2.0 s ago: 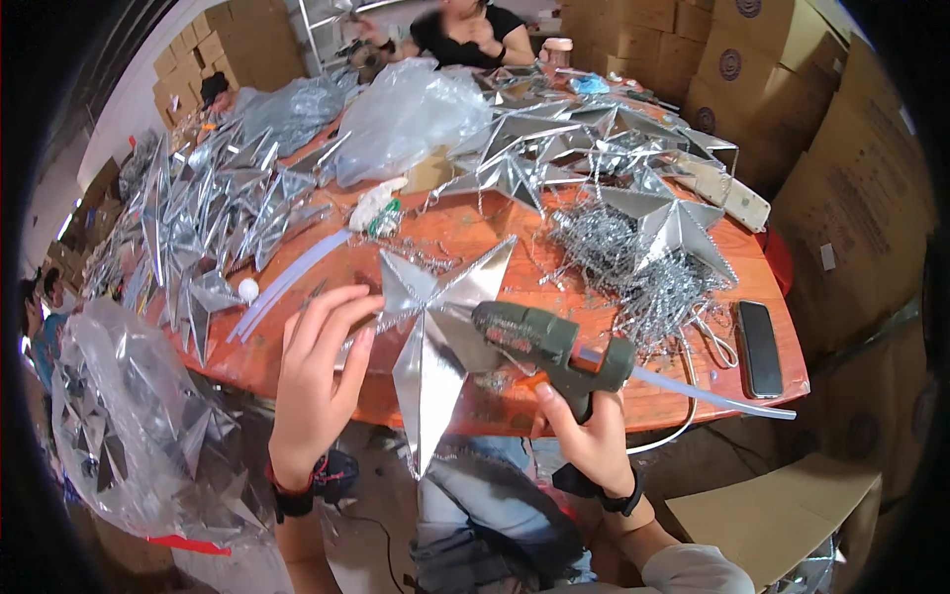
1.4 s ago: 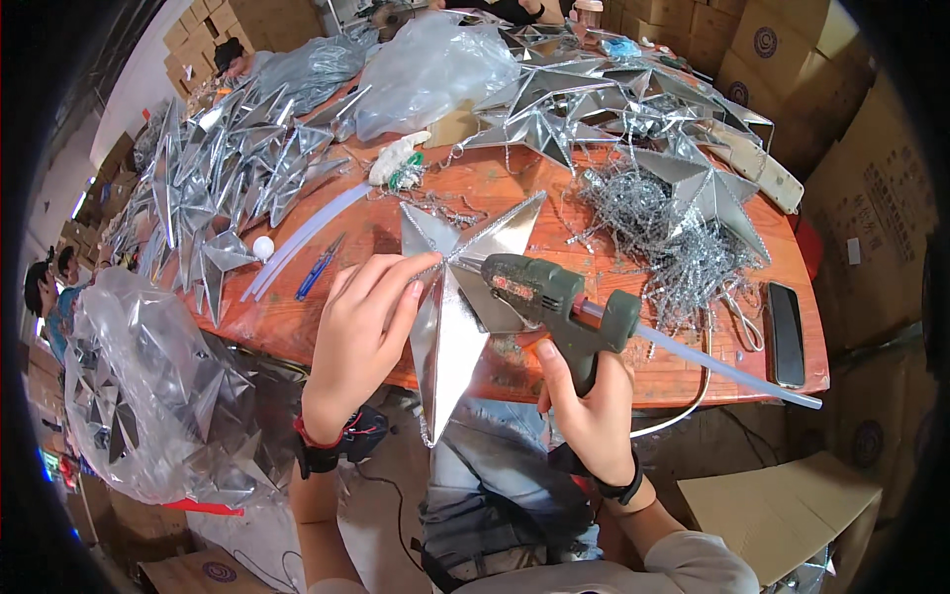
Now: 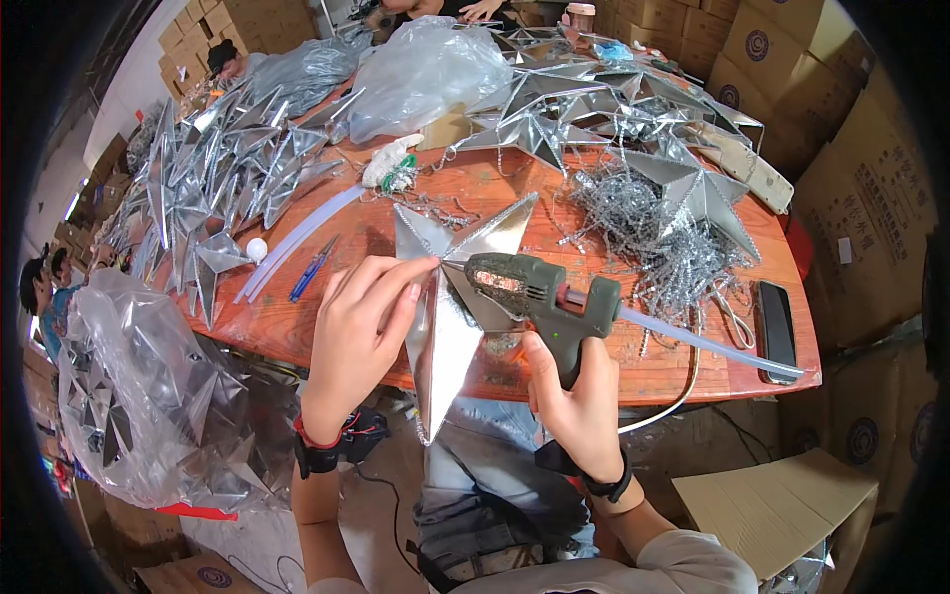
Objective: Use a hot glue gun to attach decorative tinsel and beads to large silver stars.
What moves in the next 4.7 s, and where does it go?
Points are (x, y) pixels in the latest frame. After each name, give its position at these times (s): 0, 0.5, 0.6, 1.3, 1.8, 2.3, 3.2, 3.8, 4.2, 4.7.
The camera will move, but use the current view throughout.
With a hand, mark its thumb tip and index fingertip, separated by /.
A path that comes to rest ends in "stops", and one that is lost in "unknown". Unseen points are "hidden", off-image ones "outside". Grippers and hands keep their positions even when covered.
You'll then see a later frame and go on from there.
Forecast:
green hot glue gun: (542, 293) (547, 297) (575, 309) (634, 319) (568, 313) (604, 268) (574, 306) (585, 318) (595, 333) (604, 350)
large silver star: (444, 271) (443, 271) (443, 270) (443, 277) (456, 274) (462, 277) (465, 283) stops
right hand: (526, 348)/(541, 328) (535, 352)/(549, 358) (552, 365)/(565, 365) (605, 373)/(612, 361) (548, 360)/(558, 325) (583, 312)/(596, 283) (554, 351)/(567, 327) (563, 366)/(582, 333) (573, 378)/(592, 345) (582, 397)/(600, 363)

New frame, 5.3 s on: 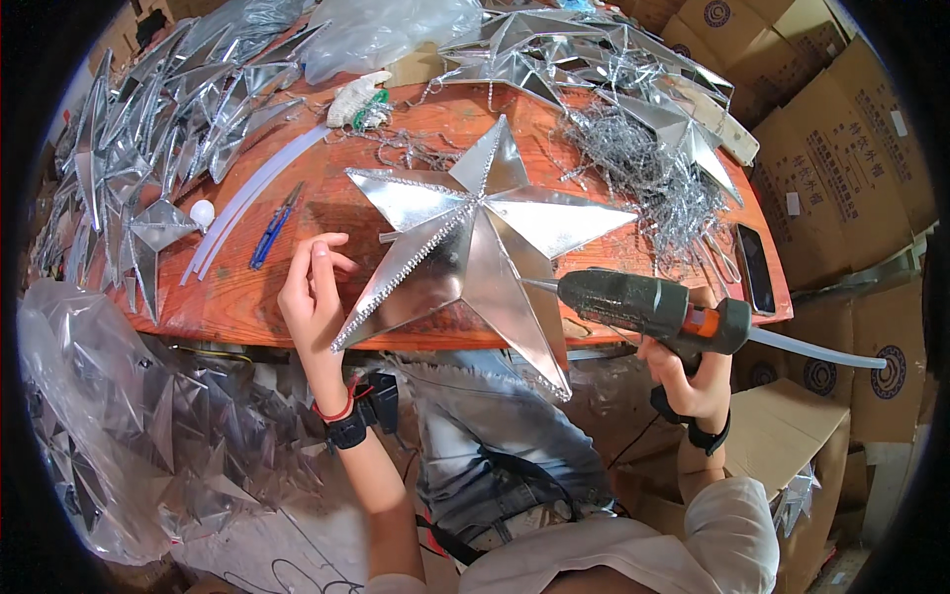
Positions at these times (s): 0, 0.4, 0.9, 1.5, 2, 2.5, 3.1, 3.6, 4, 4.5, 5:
green hot glue gun: (658, 307) (668, 327) (667, 324) (670, 330) (677, 348) (683, 364) (690, 377) (694, 385) (728, 333) (656, 261) (653, 261)
left hand: (319, 244)/(338, 237) (319, 242)/(337, 239) (318, 243)/(336, 237) (318, 241)/(335, 237) (319, 241)/(337, 236) (317, 239)/(334, 236) (316, 239)/(331, 234) (318, 237)/(333, 233) (258, 299)/(267, 277) (459, 408)/(457, 373) (481, 390)/(483, 351)
right hand: (639, 354)/(650, 316) (655, 366)/(669, 323) (642, 370)/(650, 332) (644, 374)/(653, 337) (652, 393)/(664, 351) (661, 408)/(669, 364) (675, 418)/(683, 371) (678, 427)/(687, 377) (713, 369)/(724, 334) (690, 261)/(691, 261) (720, 288)/(711, 284)

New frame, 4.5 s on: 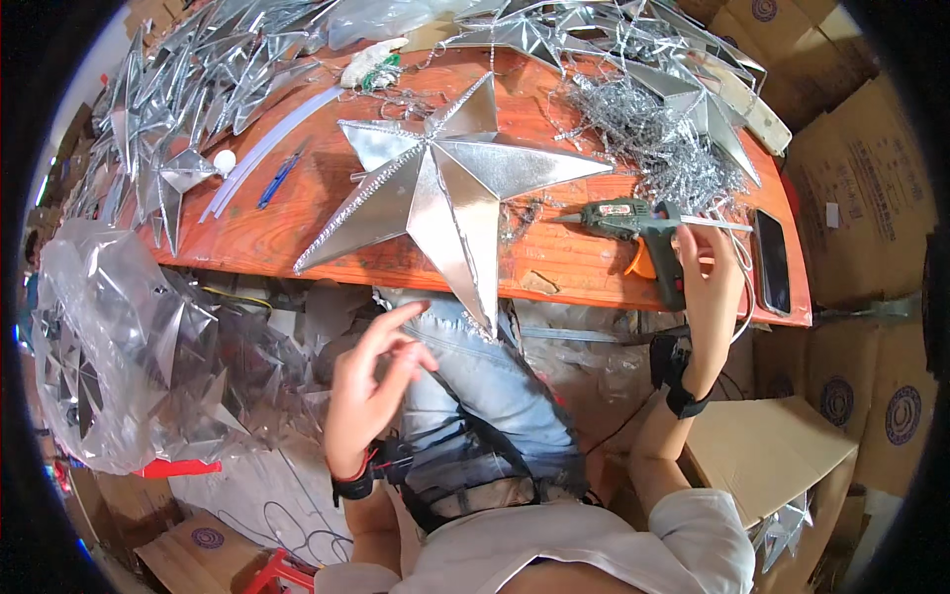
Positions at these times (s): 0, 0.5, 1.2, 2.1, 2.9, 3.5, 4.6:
green hot glue gun: (646, 226) (612, 216) stops
silver bead strand: hidden (458, 324) (448, 350) (495, 270) (474, 232) (465, 233) (469, 238)
left hand: (411, 347)/(416, 313) (435, 332)/(447, 296) (392, 377)/(403, 333) (458, 368)/(504, 339) (359, 224)/(377, 165) (387, 208)/(411, 172) (392, 206)/(422, 165)
right hand: (688, 233)/(691, 235) (716, 263)/(707, 259) (720, 263)/(711, 256) (501, 246)/(490, 157) (445, 110)/(447, 97) (439, 139)/(438, 123) (449, 131)/(444, 119)

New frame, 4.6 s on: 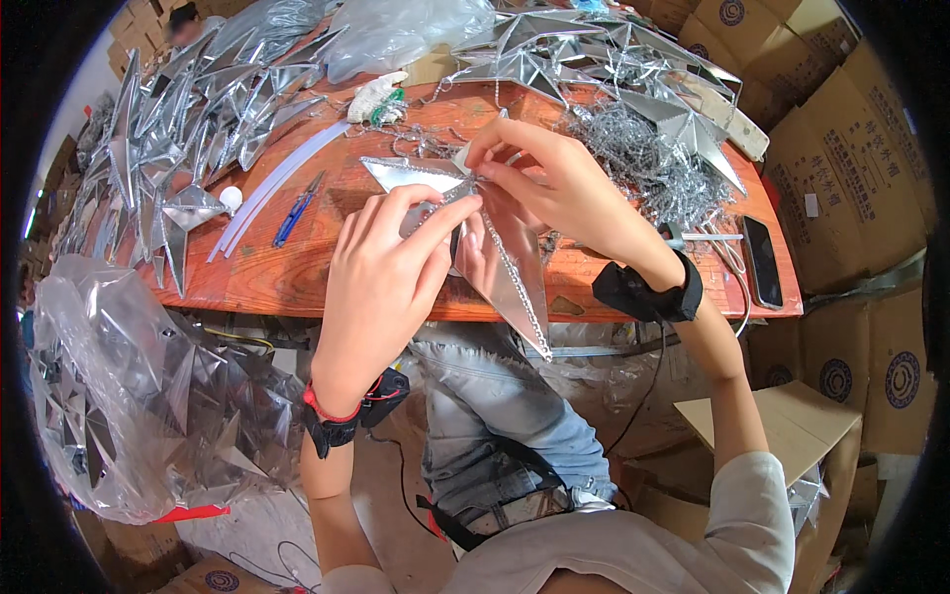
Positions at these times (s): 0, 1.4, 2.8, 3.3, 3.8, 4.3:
left hand: (437, 243)/(467, 203) (351, 239)/(349, 201) (288, 402)/(273, 392) (279, 410)/(277, 416) (267, 415)/(274, 419) (285, 402)/(288, 413)
right hand: (489, 171)/(482, 159) (633, 176)/(610, 149) (662, 269)/(656, 242) (653, 267)/(652, 227) (646, 270)/(644, 232) (638, 269)/(634, 237)

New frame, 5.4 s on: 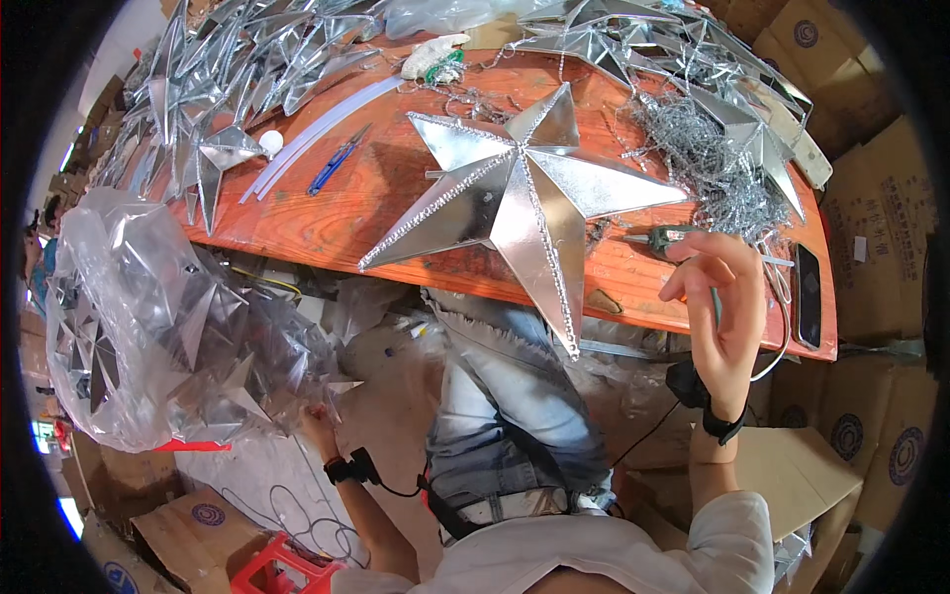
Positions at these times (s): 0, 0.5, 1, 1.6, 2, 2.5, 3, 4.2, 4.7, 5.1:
left hand: (319, 408)/(317, 408) (299, 326)/(307, 321) (286, 287)/(293, 265) (291, 304)/(281, 273) (284, 302)/(286, 281) (279, 300)/(288, 285) (278, 303)/(280, 280) (357, 318)/(360, 303) (360, 313)/(362, 290) (336, 309)/(330, 297)
right hand: (685, 279)/(689, 241) (695, 281)/(695, 247) (699, 277)/(702, 244) (697, 277)/(697, 246) (698, 275)/(698, 246) (702, 274)/(699, 249) (718, 285)/(717, 264) (405, 382)/(388, 354) (418, 374)/(418, 367) (429, 400)/(425, 390)

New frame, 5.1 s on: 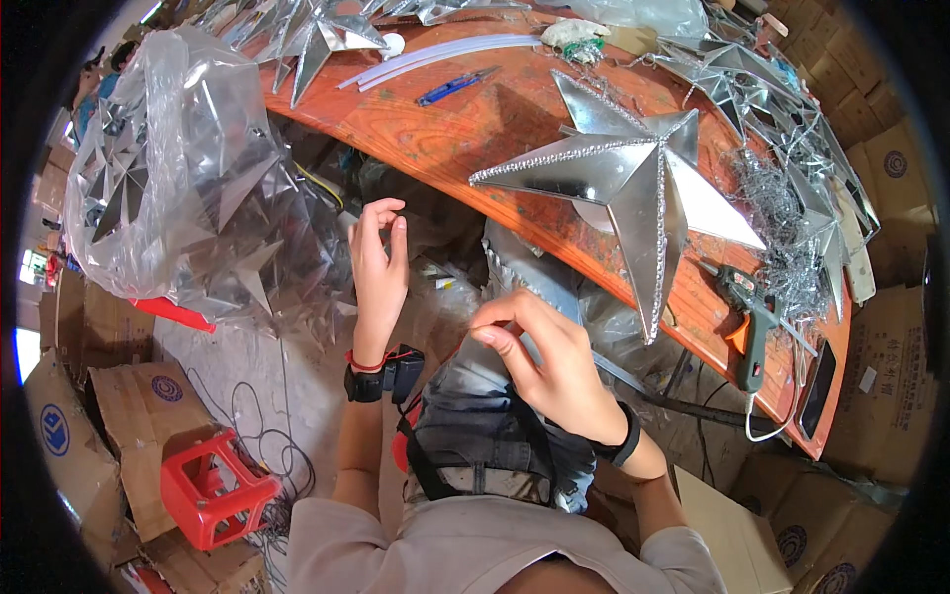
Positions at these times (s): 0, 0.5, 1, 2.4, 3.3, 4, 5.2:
left hand: (400, 222)/(398, 209) (343, 229)/(343, 218) (290, 268)/(286, 257) (341, 260)/(340, 248) (481, 246)/(479, 237) (469, 256)/(468, 247) (497, 249)/(492, 245)
right hand: (482, 337)/(483, 325) (507, 364)/(507, 349) (568, 320)/(571, 311) (663, 342)/(669, 330) (653, 341)/(658, 326) (641, 336)/(647, 326) (625, 337)/(633, 321)

